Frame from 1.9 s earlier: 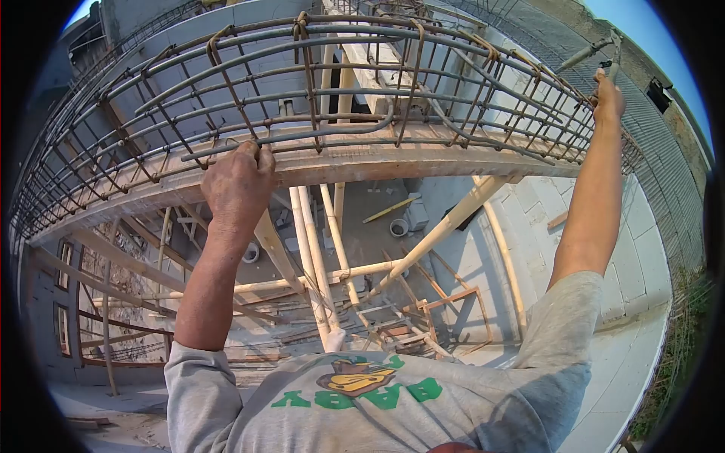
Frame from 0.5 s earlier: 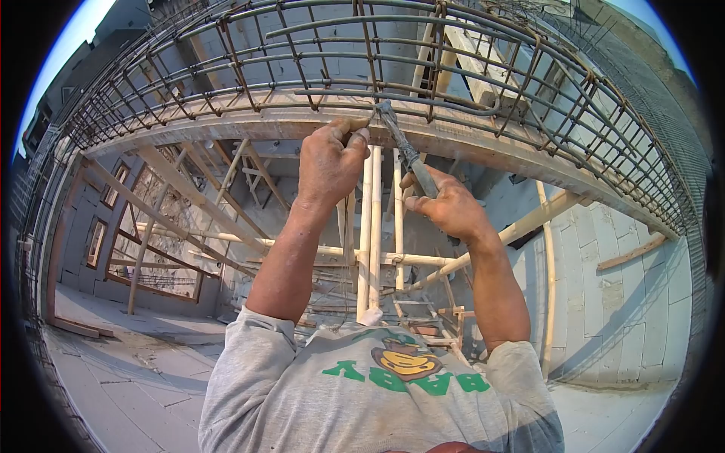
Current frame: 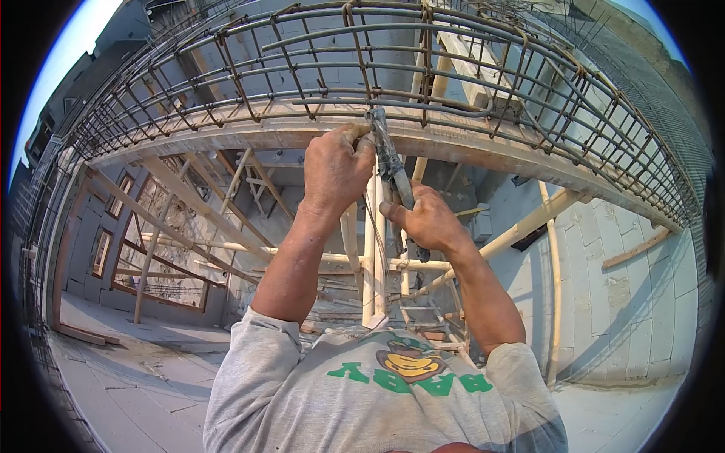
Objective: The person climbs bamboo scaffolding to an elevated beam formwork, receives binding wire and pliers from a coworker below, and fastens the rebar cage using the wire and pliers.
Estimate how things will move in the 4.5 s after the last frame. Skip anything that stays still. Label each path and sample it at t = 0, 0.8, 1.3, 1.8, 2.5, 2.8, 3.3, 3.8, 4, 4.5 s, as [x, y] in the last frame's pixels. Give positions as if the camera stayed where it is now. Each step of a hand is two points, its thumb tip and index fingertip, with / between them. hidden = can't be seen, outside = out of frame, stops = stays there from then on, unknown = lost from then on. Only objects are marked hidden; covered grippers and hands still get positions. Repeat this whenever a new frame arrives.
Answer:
long-handled metal pliers: [391, 164] [380, 177] [380, 179] [374, 170] [363, 173] [366, 165] [376, 174] [362, 172] [365, 170] [373, 176]
thin binding wire: [370, 127] [373, 141] stops
left hand: [369, 138]/[366, 128] [391, 154]/[397, 155] [392, 141]/[399, 150] [401, 148]/[369, 159] [387, 142]/[377, 167] [394, 143]/[372, 158] [383, 142]/[399, 158] [392, 146]/[376, 169] [396, 143]/[374, 164] [386, 140]/[395, 152]
right hand: [383, 206]/[392, 195] [386, 216]/[376, 227] [397, 212]/[365, 231] [350, 224]/[348, 221] [361, 223]/[351, 220] [337, 218]/[342, 214] [380, 220]/[353, 231] [388, 230]/[377, 224] [341, 228]/[348, 207] [374, 209]/[355, 227]

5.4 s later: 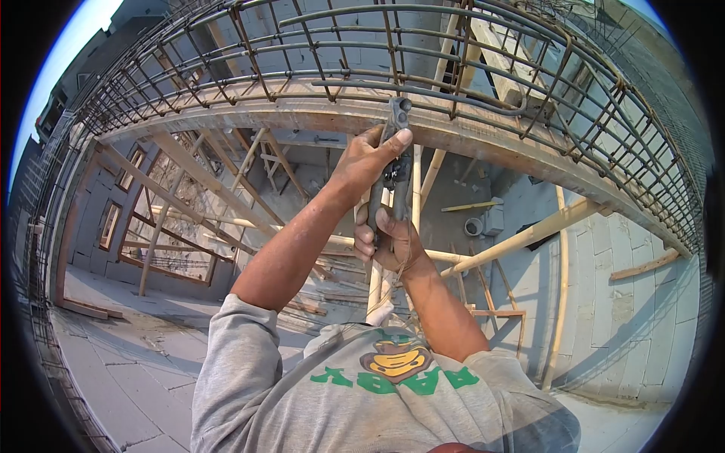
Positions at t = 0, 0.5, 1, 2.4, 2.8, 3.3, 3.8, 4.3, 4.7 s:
long-handled metal pliers: [393, 172] [350, 151] [368, 154] [401, 172] [427, 192] [402, 151] [409, 146] [588, 166] [652, 45]
thin binding wire: [397, 129] [380, 124] [385, 125] [398, 129] [355, 143] [359, 78] [363, 75] [361, 70] [360, 93]
left hand: [413, 134]/[408, 144] [389, 147]/[354, 134] [398, 140]/[371, 134] [398, 138]/[384, 144] [358, 152]/[346, 156] [359, 85]/[352, 87] [358, 86]/[352, 89] [360, 88]/[353, 91] [363, 110]/[364, 111]
right hand: [383, 211]/[363, 220] [350, 226]/[350, 214] [338, 190]/[334, 183] [384, 198]/[368, 215] [406, 210]/[412, 206] [384, 177]/[409, 169] [395, 173]/[417, 167] [570, 137]/[565, 133] unknown

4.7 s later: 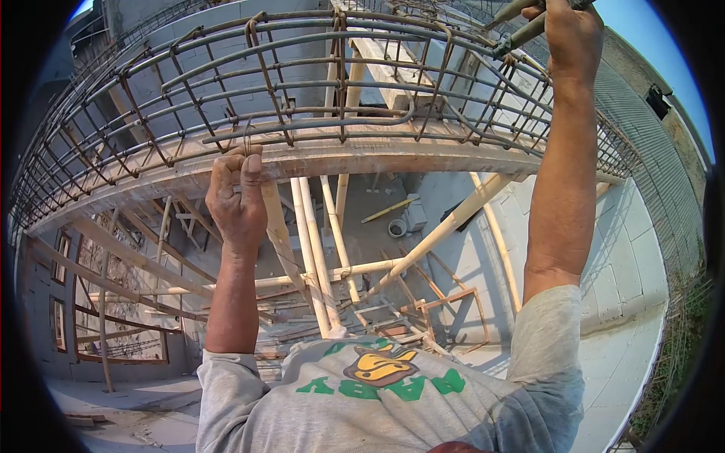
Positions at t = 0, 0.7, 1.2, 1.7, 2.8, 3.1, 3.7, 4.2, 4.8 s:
long-handled metal pliers: [542, 14] [464, 68] [459, 84] stops
thin binding wire: [248, 143] [291, 173] [317, 154] [360, 140] [346, 133] [347, 131] [347, 127] [349, 131] [346, 135]
left hand: [254, 160]/[255, 160] [298, 187]/[298, 193] [318, 169]/[319, 167] [329, 143]/[329, 139] [329, 114]/[334, 108] [344, 139]/[339, 116] [330, 148]/[340, 121] [343, 127]/[338, 124] [354, 122]/[335, 121]
right hand: outside [452, 20]/[470, 28] [322, 203]/[325, 188] [373, 173]/[366, 174] [358, 134]/[353, 141] [355, 140]/[355, 153] [344, 136]/[357, 145] [357, 142]/[346, 161] [352, 157]/[344, 170]

